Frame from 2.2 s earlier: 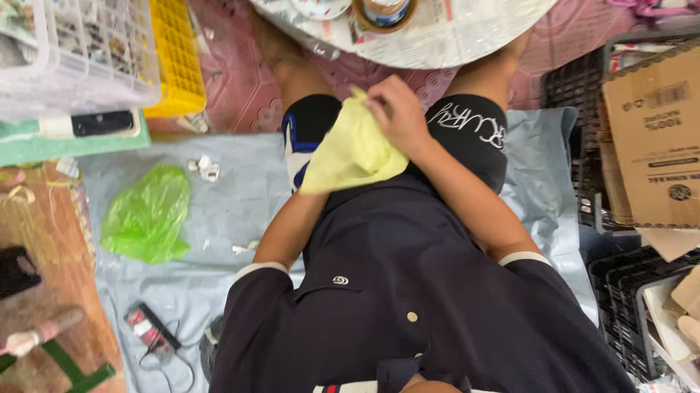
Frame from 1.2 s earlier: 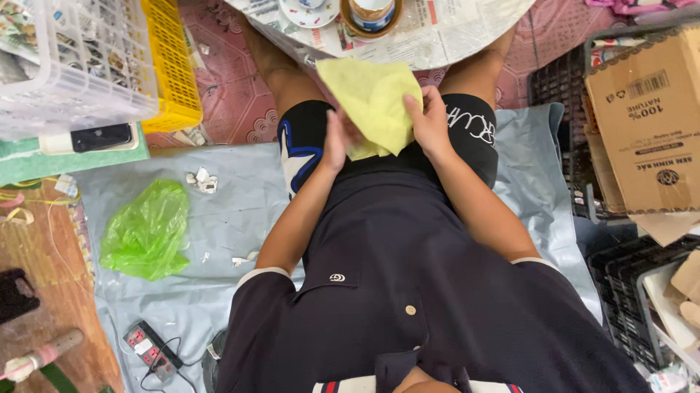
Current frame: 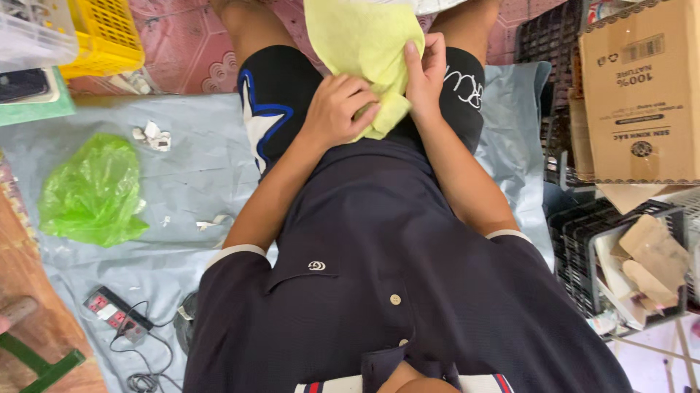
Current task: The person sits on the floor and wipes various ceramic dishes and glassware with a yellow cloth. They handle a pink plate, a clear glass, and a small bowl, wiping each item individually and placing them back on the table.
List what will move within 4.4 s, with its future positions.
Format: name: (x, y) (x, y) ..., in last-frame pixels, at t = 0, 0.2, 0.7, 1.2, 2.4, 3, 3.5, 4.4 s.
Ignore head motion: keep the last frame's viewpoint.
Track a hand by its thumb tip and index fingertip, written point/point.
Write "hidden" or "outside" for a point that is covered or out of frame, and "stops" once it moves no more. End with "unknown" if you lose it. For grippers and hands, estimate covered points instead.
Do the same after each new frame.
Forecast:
yellow cloth: (366, 57) (371, 50) (349, 87) (356, 95) (356, 98) (361, 88) (364, 94) (365, 96)
left hand: (379, 107)/(375, 99) (364, 78)/(358, 77) (354, 83)/(348, 73) (350, 91)/(352, 79) (353, 98)/(351, 77) (348, 81)/(351, 74) (357, 90)/(354, 72) (356, 99)/(359, 78)
right hand: (410, 44)/(414, 47) (415, 42)/(417, 46) (368, 82)/(371, 72) (382, 92)/(383, 86) (375, 91)/(384, 80) (383, 84)/(385, 69) (386, 83)/(392, 64) (390, 81)/(396, 63)

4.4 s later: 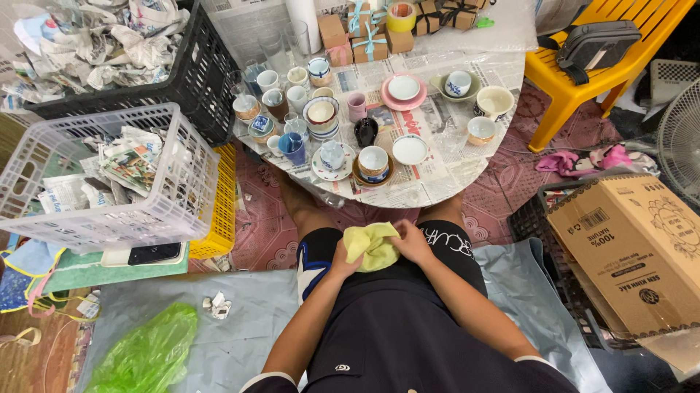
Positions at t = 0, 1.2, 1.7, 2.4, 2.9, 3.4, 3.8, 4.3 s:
yellow cloth: (372, 246) (367, 242) (370, 242) (367, 239) (356, 227) (371, 235) (363, 254) (427, 188)
small white bowl: hidden (380, 221) (374, 224) (375, 218) (371, 213) (385, 218) (368, 240) (389, 159)
left hand: (367, 244)/(368, 232) (363, 235)/(364, 226) (365, 242)/(368, 231) (363, 233)/(354, 225) (370, 245)/(373, 236) (353, 233)/(356, 232) (355, 203)/(350, 208) (380, 149)/(367, 152)
right hand: (387, 237)/(389, 227) (385, 232)/(385, 229) (388, 231)/(388, 225) (385, 229)/(381, 224) (387, 224)/(377, 229) (388, 226)/(379, 224) (386, 232)/(377, 227) (435, 168)/(430, 170)

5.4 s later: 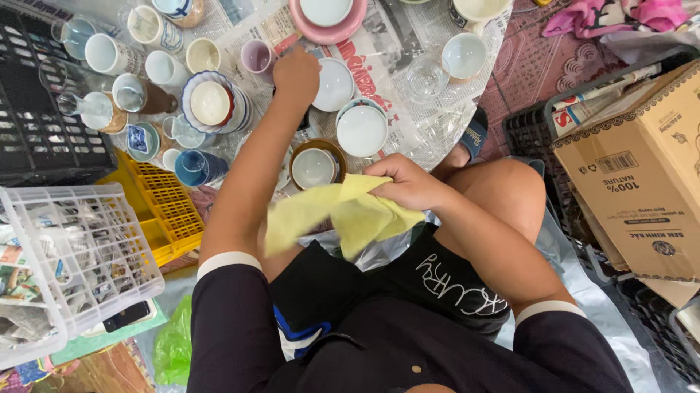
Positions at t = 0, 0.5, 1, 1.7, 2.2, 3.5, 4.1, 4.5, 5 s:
yellow cloth: (348, 213) (324, 190) (328, 189) (288, 207) (292, 216) (305, 185) (295, 183) (302, 178) (345, 163)
small white bowl: (325, 8) outside outside (282, 249) hidden hidden (268, 217) (291, 207) (321, 196)
left hand: (320, 67)/(310, 67) (336, 16)/outside (351, 4)/outside (314, 247)/(299, 206) (321, 239)/(303, 209) (302, 213)/(313, 184) (291, 187)/(293, 172) (319, 222)/(282, 178) (295, 202)/(308, 202)
right hand: (372, 193)/(369, 195) (374, 167)/(362, 164) (375, 153)/(369, 160) (328, 230)/(319, 223) (334, 256)/(300, 236) (335, 206)/(327, 206) (331, 193)/(321, 169) (334, 178)/(329, 167) (372, 147)/(358, 147)

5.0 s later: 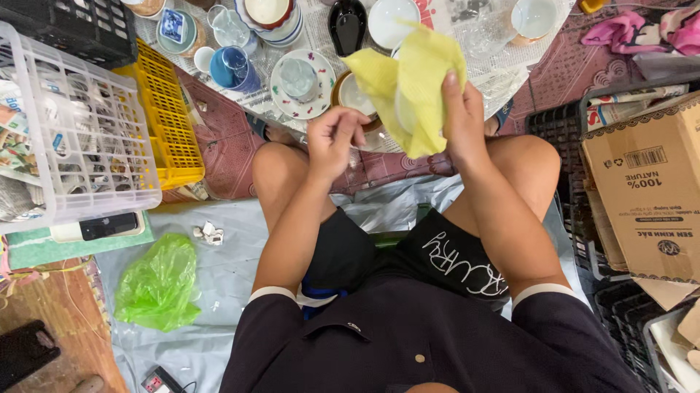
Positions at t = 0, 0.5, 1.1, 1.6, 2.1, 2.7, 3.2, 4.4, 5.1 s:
yellow cloth: (413, 90) (395, 82) (387, 118) (384, 103) (395, 83) (372, 132) (392, 145) (390, 126) (385, 101)
small white bowl: (413, 93) (422, 88) hidden hidden hidden (382, 142) (405, 139) (399, 107) hidden
left hand: (355, 117)/(364, 123) (373, 121)/(371, 110) (351, 115)/(354, 123) (335, 101)/(355, 100) (379, 134)/(378, 116) (378, 143)/(365, 124) (384, 152)/(371, 130) (392, 144)/(388, 121) (383, 123)/(385, 110)
right hand: (452, 75)/(430, 78) (421, 93)/(420, 74) (419, 108)/(403, 105) (430, 100)/(419, 91) (431, 102)/(422, 100) (418, 132)/(428, 125) (423, 147)/(411, 138) (433, 121)/(431, 115) (432, 107)/(429, 96)

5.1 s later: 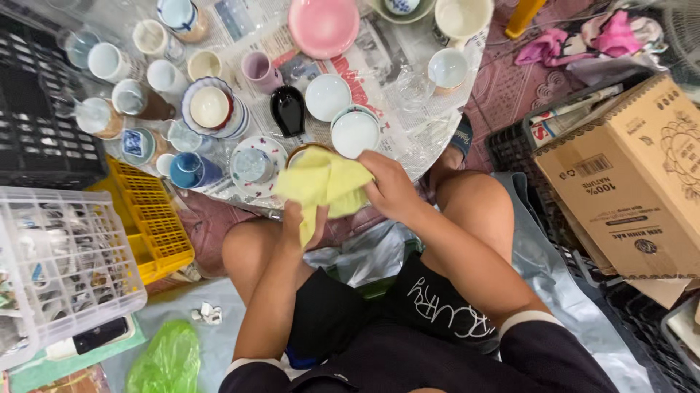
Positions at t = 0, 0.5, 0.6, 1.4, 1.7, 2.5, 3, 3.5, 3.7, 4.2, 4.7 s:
yellow cloth: (323, 183) (329, 197) (324, 193) (318, 213) (316, 200) (326, 227) (320, 184) (315, 188) (325, 180) (319, 187) (320, 184)
left hand: (327, 201)/(327, 189) (339, 215)/(338, 202) (339, 215)/(337, 201) (331, 203)/(317, 179) (326, 205)/(313, 183) (330, 206)/(317, 192) (310, 203)/(311, 193) (318, 195)/(306, 179) (308, 190)/(308, 177) (320, 199)/(315, 185) (309, 197)/(310, 189)
right hand: (364, 181)/(358, 172) (368, 194)/(356, 183) (365, 194)/(357, 184) (346, 191)/(344, 180) (345, 182)/(340, 164) (347, 212)/(344, 213) (352, 184)/(352, 168) (346, 187)/(348, 173) (354, 191)/(344, 177) (346, 188)/(350, 176) (347, 186)/(347, 181)

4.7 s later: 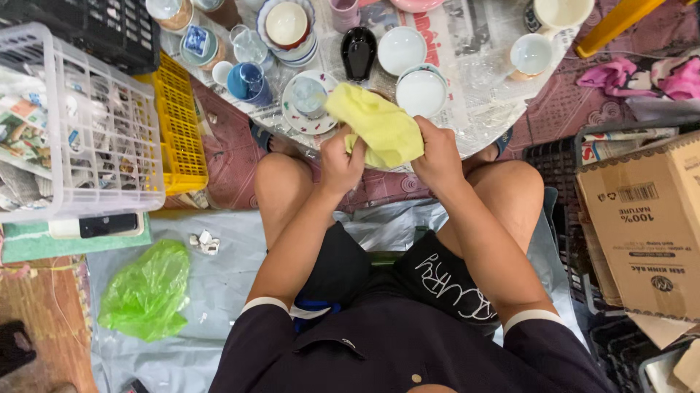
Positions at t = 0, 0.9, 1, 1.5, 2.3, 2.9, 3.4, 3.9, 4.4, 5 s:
yellow cloth: (377, 127) (385, 125) (386, 123) (373, 137) (368, 113) (363, 104) (400, 104) (366, 119) (376, 125) (372, 120)
small white bowl: (385, 164) (368, 130) (367, 131) (369, 125) (372, 116) (383, 115) (391, 114) (382, 112) (372, 110) hidden
left hand: (359, 138)/(362, 131) (370, 130)/(371, 119) (373, 132)/(371, 122) (310, 137)/(350, 129) (360, 133)/(358, 122) (353, 126)/(349, 108) (376, 133)/(373, 124) (325, 125)/(336, 107) (366, 136)/(365, 106) (361, 131)/(360, 117)
right hand: (406, 137)/(408, 132) (405, 145)/(399, 135) (413, 142)/(406, 137) (405, 151)/(403, 127) (400, 135)/(407, 122) (400, 131)/(397, 108) (421, 125)/(419, 110) (408, 132)/(404, 104) (409, 131)/(401, 108) (403, 139)/(410, 115)

